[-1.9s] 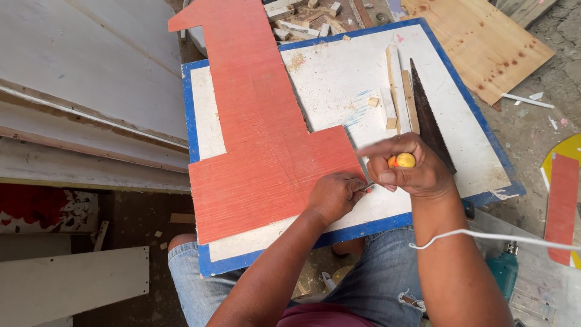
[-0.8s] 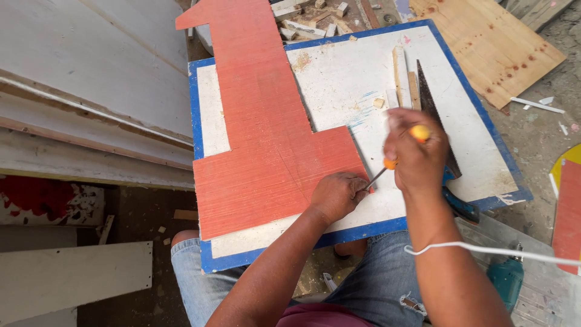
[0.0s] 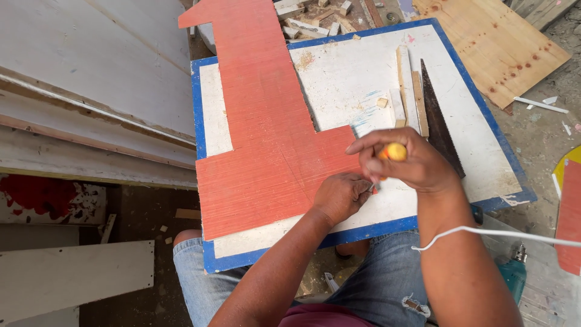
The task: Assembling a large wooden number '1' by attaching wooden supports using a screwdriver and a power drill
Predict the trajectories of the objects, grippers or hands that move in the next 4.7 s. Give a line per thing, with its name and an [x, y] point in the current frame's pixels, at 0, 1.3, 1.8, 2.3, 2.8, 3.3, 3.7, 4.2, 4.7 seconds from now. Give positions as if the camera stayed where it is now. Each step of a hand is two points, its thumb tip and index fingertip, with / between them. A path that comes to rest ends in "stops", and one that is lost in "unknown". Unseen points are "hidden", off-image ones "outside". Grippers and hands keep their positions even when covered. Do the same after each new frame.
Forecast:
orange-handled screwdriver: [385, 163] [405, 162] [402, 165] [404, 159] [403, 161] [394, 168] [388, 168] [382, 170] [398, 168]
right hand: [368, 166]/[353, 153] [420, 116]/[425, 98] [412, 134]/[408, 110] [414, 119]/[411, 97] [403, 134]/[402, 102] [381, 138]/[378, 120] [375, 153]/[367, 137] [366, 146]/[373, 161] [404, 130]/[407, 112]

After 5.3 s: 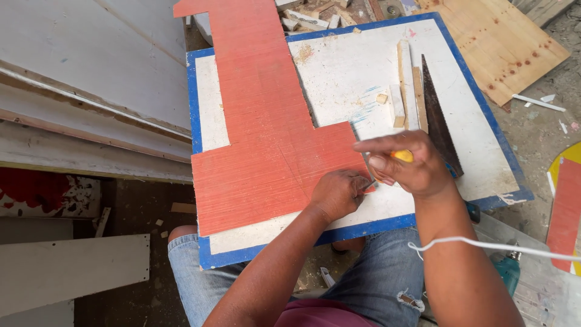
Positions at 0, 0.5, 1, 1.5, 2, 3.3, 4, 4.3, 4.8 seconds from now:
orange-handled screwdriver: [386, 169] [384, 165] [402, 162] [385, 162] [398, 164] [385, 168] [408, 156] [442, 136] [394, 161]
left hand: [362, 194]/[364, 186] [366, 188]/[366, 185] [365, 190]/[367, 186] [364, 189]/[366, 187] [356, 195]/[366, 184] [361, 195]/[364, 187] [279, 168]/[283, 166] [182, 217]/[165, 204] [213, 237]/[203, 219]
right hand: [376, 159]/[359, 144] [375, 153]/[364, 143] [420, 119]/[416, 101] [377, 159]/[359, 150] [413, 120]/[410, 108] [385, 141]/[374, 123] [404, 133]/[407, 121] [468, 118]/[475, 111] [393, 183]/[397, 167]

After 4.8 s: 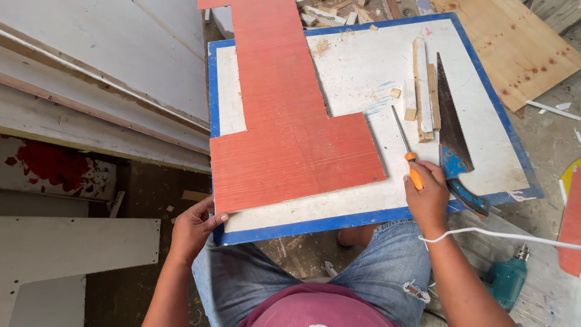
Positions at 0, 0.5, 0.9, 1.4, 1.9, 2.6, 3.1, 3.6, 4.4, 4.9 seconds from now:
red wooden number 1 cutout: [281, 106] [292, 104] stops
teal power drill: [507, 281] [507, 281] [507, 281] [507, 281] [505, 289] [511, 291] [511, 288] [511, 287] [524, 283] [574, 294]
small bunch of loose screws: hidden hidden hidden hidden hidden [268, 178] [327, 170] [371, 160] [431, 147] [433, 146]
left hand: [229, 216]/[220, 199] [249, 218]/[234, 207] [248, 215]/[233, 205] [245, 209]/[234, 220] [236, 210]/[235, 221] [238, 154]/[273, 162] [277, 141]/[333, 149] [364, 149]/[371, 144] [424, 130]/[423, 144] [286, 137]/[287, 125]
right hand: [407, 177]/[412, 162] [410, 177]/[415, 160] [411, 183]/[419, 164] [541, 282]/[564, 282] [478, 315]/[479, 295] [464, 301]/[466, 292] [471, 289]/[476, 283] [475, 279]/[472, 285] [470, 300]/[485, 293] [564, 308]/[554, 294]

